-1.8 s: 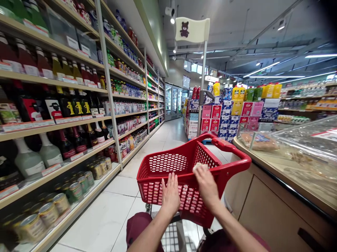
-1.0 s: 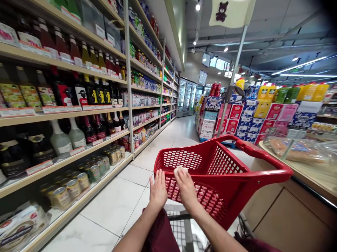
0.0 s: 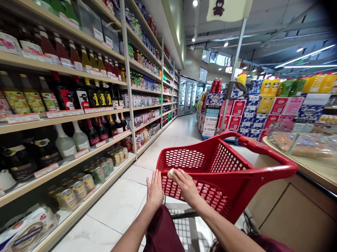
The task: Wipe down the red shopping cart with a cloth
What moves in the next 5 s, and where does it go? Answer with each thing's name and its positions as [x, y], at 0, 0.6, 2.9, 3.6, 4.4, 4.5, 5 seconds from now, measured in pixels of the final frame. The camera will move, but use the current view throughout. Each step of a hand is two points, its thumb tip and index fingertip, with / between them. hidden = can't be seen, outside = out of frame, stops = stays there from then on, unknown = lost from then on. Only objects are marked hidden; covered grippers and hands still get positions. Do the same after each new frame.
red shopping cart: [208, 175] [208, 175] [211, 160] [210, 172] [195, 166] stops
small white cloth: [172, 174] [185, 186] [271, 152] [255, 157] [205, 172] [209, 168] [215, 185]
left hand: [158, 191]/[160, 174] [170, 190]/[174, 171] [197, 177]/[202, 169] [194, 177]/[194, 176] [199, 191]/[198, 184] [201, 193]/[198, 185] [190, 191]/[189, 186]
right hand: [177, 190]/[171, 184] [191, 191]/[184, 184] [260, 159]/[255, 154] [259, 171]/[248, 162] [213, 175]/[204, 171] [213, 175]/[205, 171] [223, 196]/[212, 184]

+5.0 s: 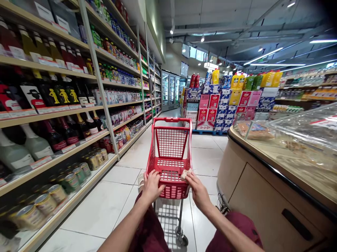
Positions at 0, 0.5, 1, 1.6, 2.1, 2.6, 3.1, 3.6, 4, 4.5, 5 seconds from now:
red shopping cart: [171, 157] [170, 156] [176, 155] [178, 153] stops
small white cloth: [185, 174] [183, 185] [174, 185] [176, 185] [189, 176] [199, 177] [195, 188] [201, 164] [194, 167] [191, 168] [186, 171]
left hand: [164, 184]/[163, 179] [164, 184]/[168, 179] [158, 188]/[162, 172] [163, 189]/[168, 171] [175, 190]/[181, 173] [181, 187]/[187, 171] [177, 186]/[181, 170] [170, 182]/[171, 167] [165, 182]/[167, 167] [165, 183]/[167, 168] [171, 182]/[168, 169]
right hand: [191, 183]/[183, 174] [189, 199]/[181, 190] [179, 190]/[171, 184] [179, 187]/[172, 182] [195, 185]/[189, 178] [201, 184]/[195, 178] [200, 187]/[194, 183] [202, 177]/[197, 167] [196, 180]/[187, 168] [194, 182]/[186, 170] [192, 183]/[184, 171]

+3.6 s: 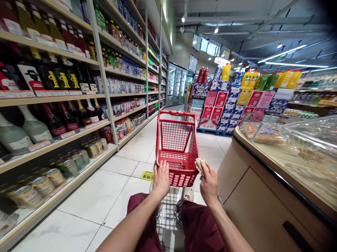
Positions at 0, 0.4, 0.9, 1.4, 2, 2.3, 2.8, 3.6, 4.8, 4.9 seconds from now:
red shopping cart: [177, 150] [177, 150] [177, 150] [178, 150] [177, 153] [178, 149] [170, 150] [175, 149] stops
small white cloth: [200, 165] [192, 168] [189, 169] [183, 170] [184, 176] [186, 171] [173, 167] [172, 163] [170, 166] [169, 167]
left hand: [165, 181]/[168, 165] [160, 180]/[164, 165] [160, 181]/[163, 165] [166, 180]/[165, 167] [145, 215]/[143, 207] outside/[157, 251] [155, 175]/[157, 162] [156, 177]/[160, 162] [149, 183]/[154, 165] [152, 186]/[157, 168]
right hand: [200, 179]/[195, 168] [192, 181]/[185, 168] [190, 183]/[183, 169] [188, 183]/[181, 170] [181, 180]/[181, 170] [187, 178]/[184, 168] [176, 175]/[172, 168] [177, 173]/[173, 163] [176, 178]/[170, 169] [171, 184]/[164, 177]

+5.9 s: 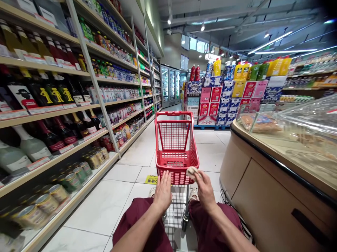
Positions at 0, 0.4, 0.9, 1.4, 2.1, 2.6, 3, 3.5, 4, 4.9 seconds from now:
small white cloth: [192, 172] [187, 168] [167, 185] [174, 169] [172, 166] [179, 165] [179, 165] [169, 166] [171, 166] [195, 174]
right hand: [198, 187]/[192, 177] [193, 186]/[187, 176] [170, 186]/[164, 183] [177, 180]/[172, 173] [178, 172]/[174, 166] [181, 174]/[175, 167] [184, 174]/[178, 165] [180, 178]/[173, 169] [179, 176]/[172, 168] [203, 191]/[196, 178]

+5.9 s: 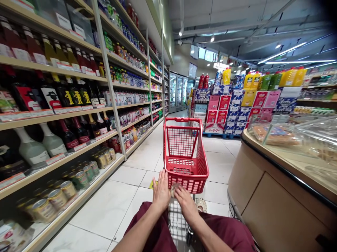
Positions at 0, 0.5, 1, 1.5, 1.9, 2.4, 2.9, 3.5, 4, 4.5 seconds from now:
red shopping cart: [185, 155] [185, 155] [185, 155] [185, 155] [185, 155] [185, 155] [185, 155] [185, 155] [180, 155] [177, 156]
small white cloth: [174, 190] [173, 175] [188, 170] [183, 170] [184, 169] [198, 169] [192, 170] [200, 169] [203, 167] [198, 171]
left hand: [164, 189]/[167, 172] [162, 187]/[165, 169] [173, 187]/[176, 171] [173, 189]/[176, 172] [175, 189]/[177, 172] [175, 190]/[177, 171] [176, 190]/[176, 172] [171, 184]/[173, 169] [180, 185]/[180, 173] [190, 185]/[192, 170]
right hand: [181, 192]/[172, 186] [181, 181]/[174, 173] [196, 183]/[189, 172] [193, 183]/[186, 172] [194, 183]/[187, 171] [197, 182]/[192, 170] [196, 183]/[190, 170] [201, 183]/[195, 170] [208, 178]/[201, 167] [205, 183]/[197, 174]

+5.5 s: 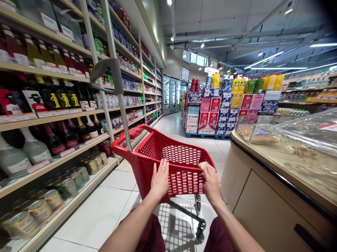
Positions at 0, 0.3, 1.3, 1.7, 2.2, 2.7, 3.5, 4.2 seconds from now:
red shopping cart: [166, 165] [168, 165] [166, 167] [167, 167] [167, 161] [169, 164] [170, 156] [170, 155]
small white cloth: [203, 165] [181, 164] [145, 155] [148, 154] [156, 157] [170, 178] [201, 181] [186, 182]
left hand: [167, 178]/[169, 163] [166, 178]/[168, 162] [130, 171]/[138, 158] [126, 166]/[136, 158] [144, 154]/[150, 149] [143, 159]/[149, 152] [175, 175]/[179, 163] [167, 177]/[171, 165]
right hand: [205, 180]/[197, 164] [194, 177]/[185, 164] [151, 167]/[144, 156] [151, 172]/[143, 163] [162, 171]/[154, 166] [174, 181]/[166, 177] [212, 186]/[203, 177] [196, 183]/[186, 175]

